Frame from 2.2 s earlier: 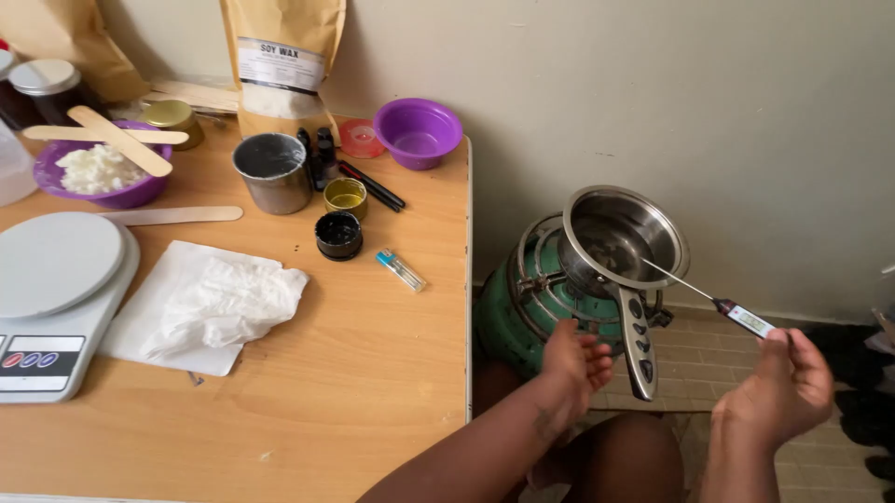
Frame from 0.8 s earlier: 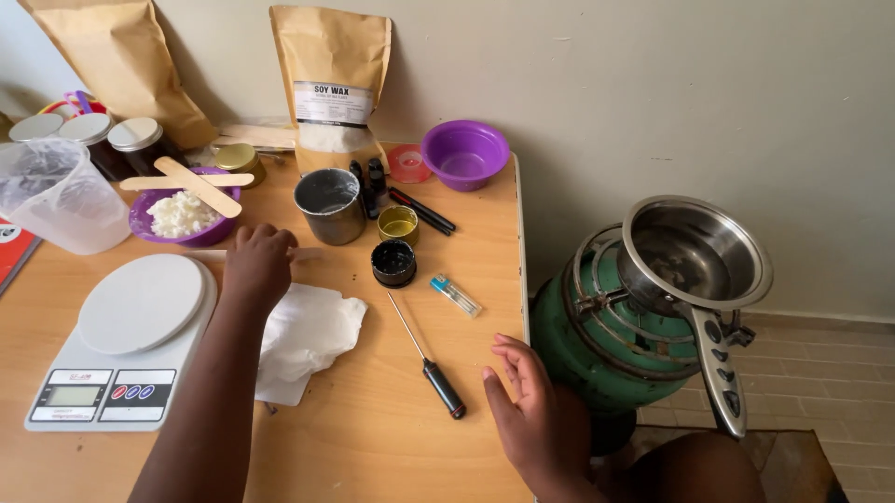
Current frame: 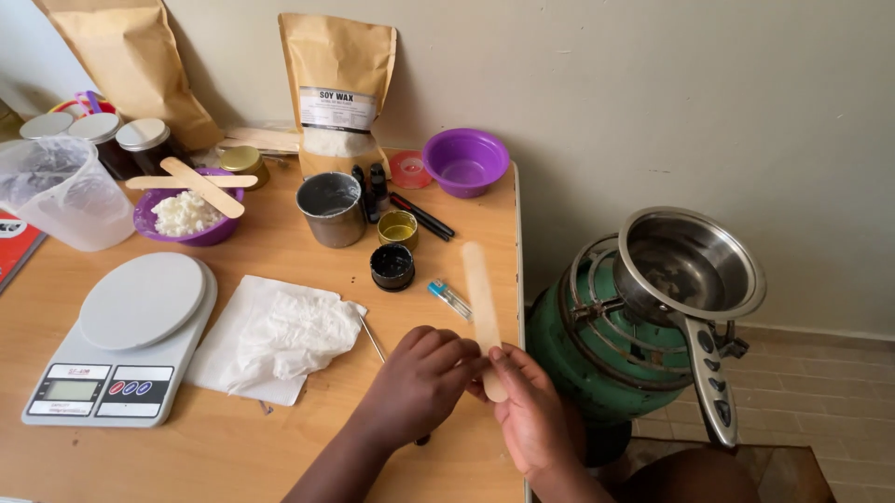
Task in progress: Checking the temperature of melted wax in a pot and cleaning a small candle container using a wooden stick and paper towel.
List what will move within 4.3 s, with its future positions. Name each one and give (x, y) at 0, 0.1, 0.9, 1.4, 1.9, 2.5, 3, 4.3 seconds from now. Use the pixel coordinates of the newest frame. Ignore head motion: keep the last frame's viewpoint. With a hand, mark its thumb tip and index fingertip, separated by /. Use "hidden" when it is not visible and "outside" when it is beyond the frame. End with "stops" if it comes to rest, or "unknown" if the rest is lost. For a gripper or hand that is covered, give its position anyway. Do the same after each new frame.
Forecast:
wide wooden stick: (484, 319) (507, 301) (493, 327) (780, 270) outside outside (712, 294) (551, 338)
small black candle tin: (393, 265) (393, 265) (392, 249) (518, 211) (681, 223) (668, 254) (665, 239) (665, 239)
left hand: (468, 365)/(486, 360) (468, 349)/(469, 324) (414, 262)/(362, 220) (541, 235)/(499, 177) (686, 248)/(687, 208) (689, 257)/(711, 199) (456, 224)/(420, 181) (428, 232)/(393, 199)
right hand: (495, 353)/(484, 350) (505, 350)/(491, 343) (492, 375)/(480, 375) (744, 348)/(738, 334) (861, 355)/(847, 352) (881, 353)/(862, 347) (697, 370)/(677, 353) (562, 386)/(545, 393)

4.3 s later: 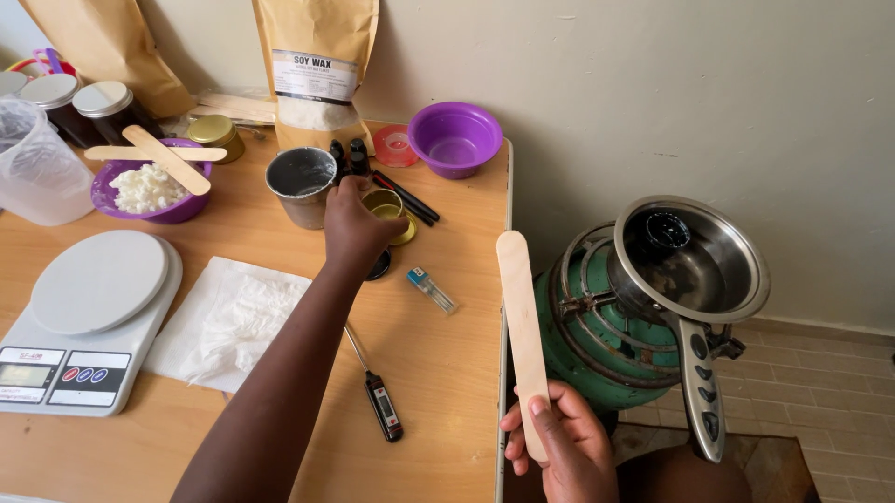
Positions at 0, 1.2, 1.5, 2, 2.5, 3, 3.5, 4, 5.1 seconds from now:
wide wooden stick: (526, 345) outside outside (887, 352) (573, 348) (450, 360) (455, 361) (467, 361) (442, 226)
small gold candle tin: (383, 208) (714, 273) (708, 274) (699, 291) stops
black tin lid: (378, 265) (378, 265) (378, 265) (378, 265) (367, 259) (348, 230) stops
gold tin lid: (403, 232) (403, 232) (403, 232) (403, 232) (403, 232) (403, 232) (390, 218) stops
left hand: (405, 222)/(367, 184) (680, 284)/(744, 250) (683, 293)/(740, 247) (548, 206)/(571, 167) (376, 267)/(364, 253) (341, 277)/(359, 248) (375, 278)/(388, 237) (391, 266)/(386, 268) (418, 306)/(420, 278)
right hand: (536, 397)/(518, 402) outside/(886, 409) (883, 413)/(856, 398) (844, 432)/(817, 409) (580, 408)/(562, 396) (465, 412)/(453, 417) (469, 414)/(457, 417) (478, 412)/(464, 423) (454, 263)/(463, 239)

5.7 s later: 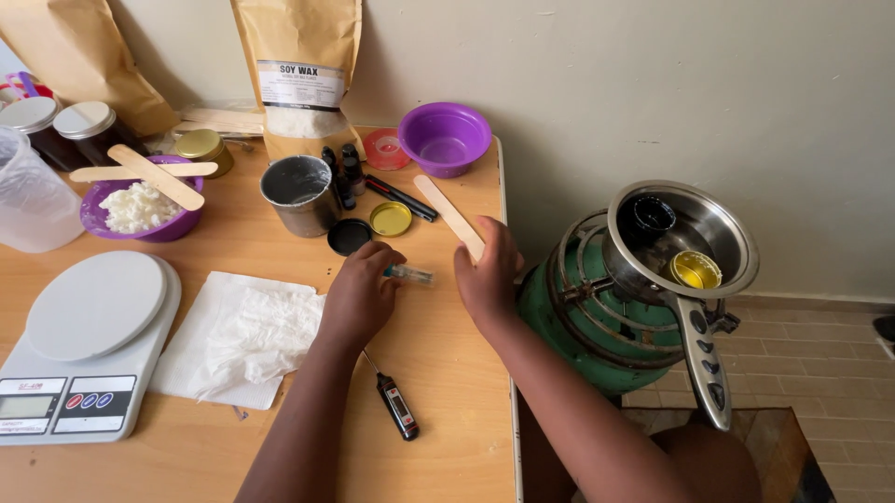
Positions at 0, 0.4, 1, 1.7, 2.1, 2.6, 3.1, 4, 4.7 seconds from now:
digital probe thermometer: (383, 380) (383, 380) (383, 380) (383, 380) (383, 380) (383, 380) (438, 380) (798, 249) (786, 246)
clear and blue lighter: (408, 274) (409, 263) (412, 260) (415, 236) stops
left hand: (398, 282)/(403, 264) (402, 274)/(399, 251) (407, 279)/(414, 265) (420, 284)/(425, 270) (301, 230)/(334, 247) (271, 241)/(323, 253) (253, 257)/(318, 251) (644, 315)/(713, 333) (672, 313)/(758, 330)
right hand: (462, 249)/(479, 219) (417, 276)/(417, 256) (435, 267)/(427, 263) (448, 265)/(422, 259) (468, 250)/(464, 234) (401, 345)/(413, 356) (450, 413)/(460, 401) (853, 251)/(864, 254) (849, 230)/(841, 234)

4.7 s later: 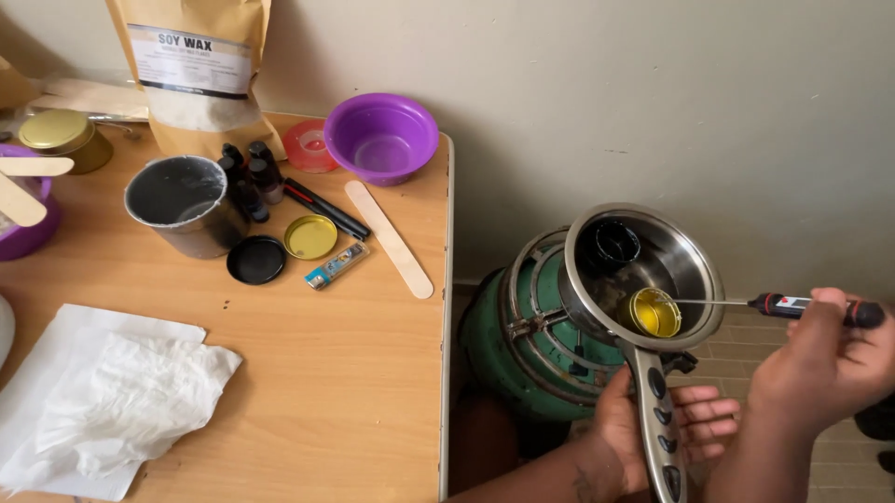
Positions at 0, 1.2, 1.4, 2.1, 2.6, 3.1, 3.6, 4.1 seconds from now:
digital probe thermometer: (758, 303) (727, 305) (728, 301) (756, 297) (685, 262) (676, 265) (683, 268) (681, 273)
small black candle tin: (615, 243) (615, 243) (615, 243) (615, 243) (619, 249) (616, 251) (615, 264) (613, 270)
small gold candle tin: (654, 313) (657, 294) (662, 288) (674, 283) stops
left hand: (629, 362)/(720, 393) (656, 381)/(725, 408) (658, 381)/(725, 407) (659, 386)/(727, 406) (649, 386)/(688, 408) (658, 393)/(677, 410) (645, 385)/(686, 404) (651, 383)/(694, 411)
right hand: (831, 298)/(821, 301) (782, 297)/(777, 311) (781, 297)/(779, 304) (824, 306)/(817, 313) (724, 256)/(722, 258) (715, 258)/(713, 263) (724, 259)/(720, 264) (722, 261)/(721, 270)

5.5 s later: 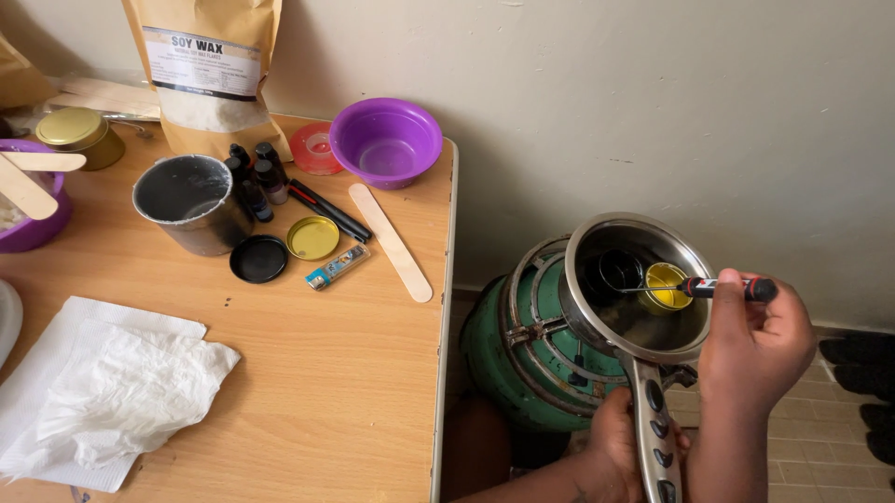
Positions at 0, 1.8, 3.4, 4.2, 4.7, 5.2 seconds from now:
digital probe thermometer: (687, 286) (678, 282) (704, 320) (677, 279) (676, 269) (725, 273)
small black candle tin: (618, 272) (611, 274) (627, 306) (609, 269) (619, 259) (628, 255)
left hand: (636, 392)/(668, 421) (641, 445)/(656, 470) (634, 393)/(652, 420) unknown
right hand: (733, 275)/(729, 283) (721, 273)/(719, 280) (753, 314)/(753, 319) (718, 274)/(713, 277) (717, 267)/(710, 267) (767, 275)/(775, 277)

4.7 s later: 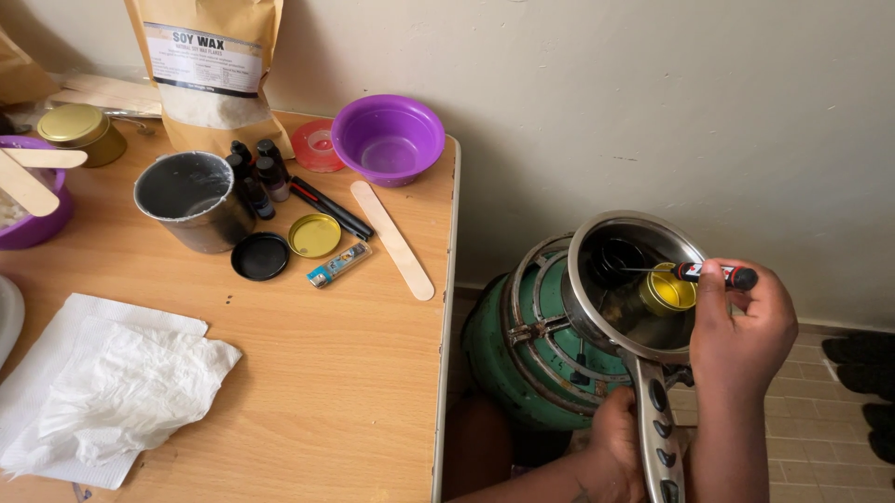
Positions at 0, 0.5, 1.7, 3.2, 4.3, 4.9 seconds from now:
digital probe thermometer: (677, 271) (727, 275) (728, 325) (695, 323) (747, 319) (686, 269)
small gold candle tin: (670, 289) (670, 289) (668, 318) (615, 303) (670, 300) (653, 295)
right hand: (718, 269)/(711, 268) (770, 277)/(778, 279) (781, 319)/(781, 327) (741, 321)/(742, 323) (804, 325)/(809, 329) (727, 265)/(724, 272)

